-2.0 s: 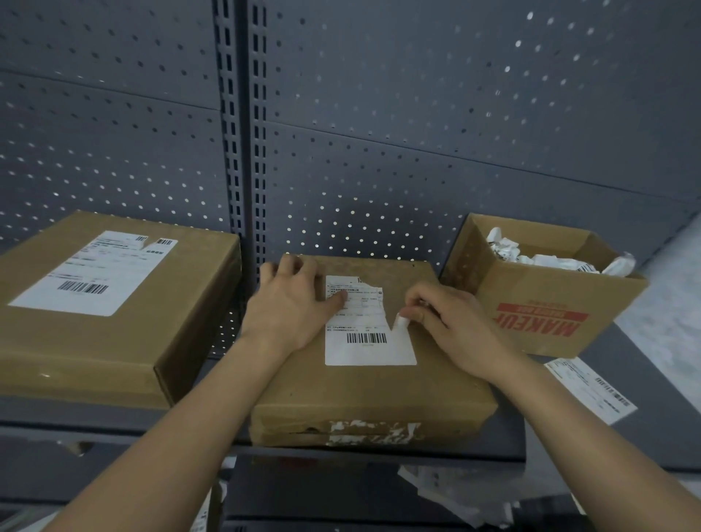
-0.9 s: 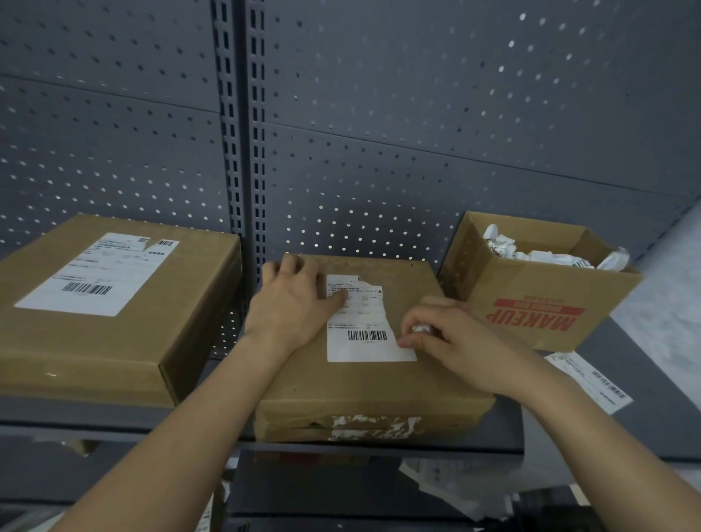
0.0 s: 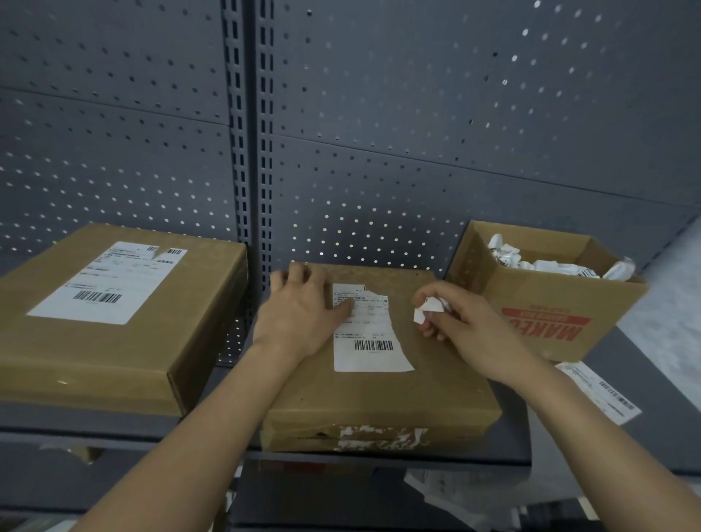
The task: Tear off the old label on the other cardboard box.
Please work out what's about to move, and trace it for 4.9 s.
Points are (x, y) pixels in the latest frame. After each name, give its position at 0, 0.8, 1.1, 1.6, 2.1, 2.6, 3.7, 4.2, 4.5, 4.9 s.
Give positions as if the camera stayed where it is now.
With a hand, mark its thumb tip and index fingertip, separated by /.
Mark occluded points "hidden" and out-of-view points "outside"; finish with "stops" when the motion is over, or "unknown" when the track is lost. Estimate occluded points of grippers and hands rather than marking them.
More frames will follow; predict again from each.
torn old shipping label: (369, 332) (369, 332) (366, 331) (360, 329) (354, 330) (357, 326) (348, 318) (355, 309) (353, 301) (362, 291)
left hand: (353, 299)/(327, 275) (353, 298)/(327, 275) (353, 299)/(327, 275) (354, 298)/(329, 274) (336, 294)/(328, 274) (326, 291)/(329, 273) (329, 289)/(329, 280) (312, 296)/(321, 279) stops
right hand: (428, 308)/(403, 295) (419, 368)/(402, 345) (404, 359)/(386, 360) (381, 344)/(372, 341) (363, 321)/(361, 334) (367, 294)/(347, 302) (345, 309)/(360, 312) (363, 289)/(367, 306) (362, 280)/(367, 298) (373, 267)/(356, 263)

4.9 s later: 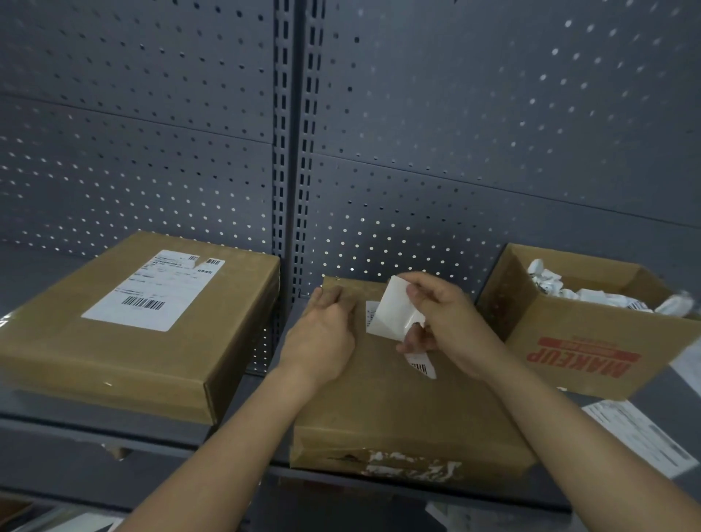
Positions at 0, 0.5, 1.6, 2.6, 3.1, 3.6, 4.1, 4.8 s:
torn old shipping label: (394, 312) (392, 317) (398, 307) (391, 310) (420, 294) (439, 293) (463, 301) (469, 312)
right hand: (407, 288)/(389, 282) (380, 304)/(377, 293) (394, 288)/(401, 292) (385, 304)/(402, 305) (425, 279)/(430, 279) (438, 288)/(421, 270) (455, 300)/(448, 304) (454, 283)/(456, 321)

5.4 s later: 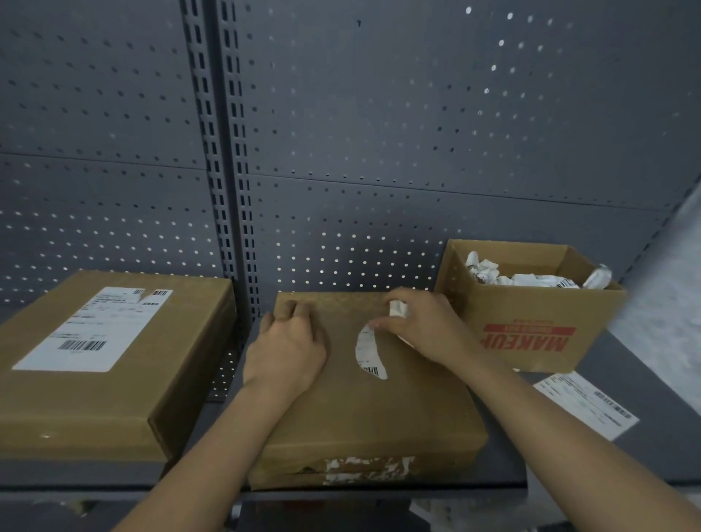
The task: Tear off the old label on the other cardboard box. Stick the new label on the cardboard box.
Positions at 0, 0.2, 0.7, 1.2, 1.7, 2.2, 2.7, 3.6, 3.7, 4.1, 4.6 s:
torn old shipping label: (399, 312) (387, 318) (387, 323) (391, 330) (386, 336) (398, 334) (422, 332) (577, 278) (587, 265) (579, 249) (533, 272)
white backing paper strip: (545, 494) (545, 494) (545, 494) (545, 494) (545, 494) (545, 494) (545, 494) (545, 494) (545, 494) (592, 481) (560, 480)
left hand: (312, 326)/(308, 314) (314, 326)/(308, 319) (313, 326)/(305, 321) (314, 326)/(305, 321) (309, 325)/(302, 318) (313, 316)/(307, 316) (311, 319)/(305, 314) (447, 344)/(447, 346) (489, 352)/(481, 360) (568, 409)/(526, 402) (552, 432)/(514, 407)
right hand: (373, 318)/(380, 303) (370, 322)/(365, 312) (379, 324)/(369, 324) (369, 324)/(383, 326) (367, 328)/(383, 337) (378, 326)/(396, 329) (403, 312)/(418, 312) (597, 274)/(576, 270) (607, 261)/(591, 255) (584, 243)/(594, 229) (532, 269)/(527, 274)

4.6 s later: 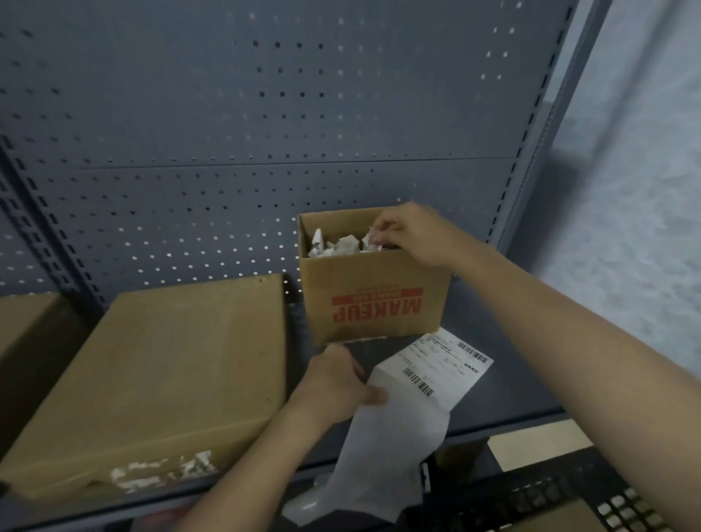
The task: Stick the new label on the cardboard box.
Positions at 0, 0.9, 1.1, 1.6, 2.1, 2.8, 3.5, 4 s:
torn old shipping label: (373, 238) (375, 232) (375, 233) (374, 244) (358, 244) (376, 237) (383, 236) (388, 234)
new white shipping label: (438, 367) (439, 401) (436, 402) (414, 383) (392, 367) (394, 364) (403, 364) (404, 359)
white backing paper strip: (386, 444) (347, 427) (337, 434) (325, 429) (309, 426) (314, 417) (322, 417) (344, 413)
left hand: (391, 397)/(365, 378) (373, 358)/(380, 364) (382, 351)/(381, 359) (363, 336)/(379, 348) (348, 331)/(361, 336) (352, 325)/(366, 332) (371, 320)/(382, 329) (382, 313)/(395, 322)
right hand: (370, 235)/(370, 241) (370, 247)/(369, 213) (365, 245)/(369, 212) (377, 215)/(373, 244) (368, 243)/(364, 244) (397, 225)/(381, 223) (393, 236)/(394, 235) (405, 222)/(400, 229)

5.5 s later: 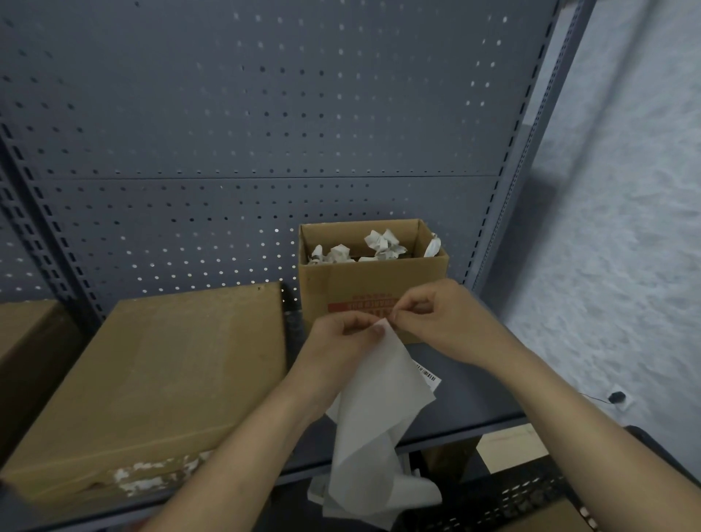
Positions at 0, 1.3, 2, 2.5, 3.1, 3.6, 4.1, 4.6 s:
new white shipping label: (400, 367) (416, 332) (471, 301) (488, 257) (455, 265) (413, 273) (256, 309) (196, 300)
white backing paper strip: (370, 428) (391, 434) (396, 423) (399, 411) (413, 435) (401, 403) stops
left hand: (387, 323)/(395, 330) (372, 361)/(395, 344) (373, 399)/(383, 391) (372, 394)/(378, 394) (388, 400)/(386, 400) (354, 356)/(376, 367) (226, 299)/(261, 309) (161, 311)/(188, 309)
right hand: (391, 313)/(388, 324) (436, 286)/(432, 296) (499, 251)/(501, 270) (524, 204)/(508, 211) (476, 205)/(464, 220) (421, 211)/(412, 223) (247, 303)/(236, 311) (218, 292)/(215, 293)

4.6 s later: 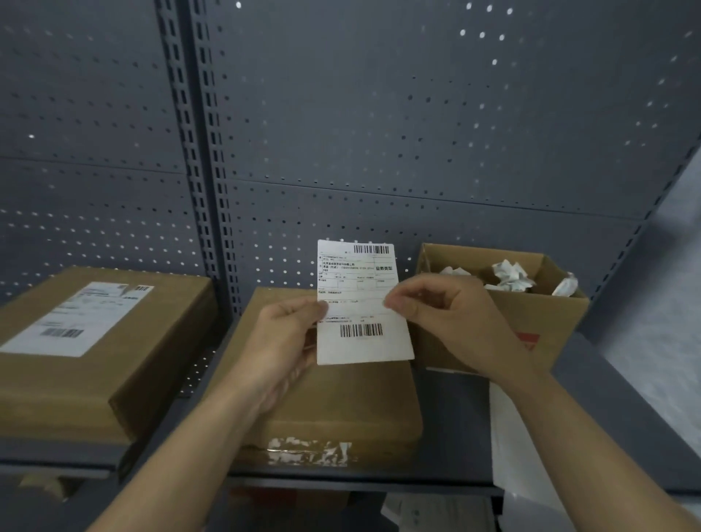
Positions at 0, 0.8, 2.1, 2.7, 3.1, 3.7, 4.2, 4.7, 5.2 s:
new white shipping label: (361, 303) (328, 323) (313, 331) (321, 347) (323, 346) (324, 343) (314, 340) stops
left hand: (324, 306)/(345, 309) (300, 344)/(308, 314) (292, 367)/(301, 302) (297, 324)/(293, 320) (295, 305)/(295, 304) (295, 310)/(303, 302) (289, 377)/(289, 313) (307, 333)/(303, 295) (308, 331)/(297, 287)
right hand: (393, 301)/(385, 300) (351, 325)/(354, 328) (321, 355)/(337, 341) (328, 317)/(348, 318) (329, 301)/(347, 307) (329, 305)/(345, 306) (308, 374)/(330, 313) (307, 331)/(314, 298) (309, 328)/(316, 295)

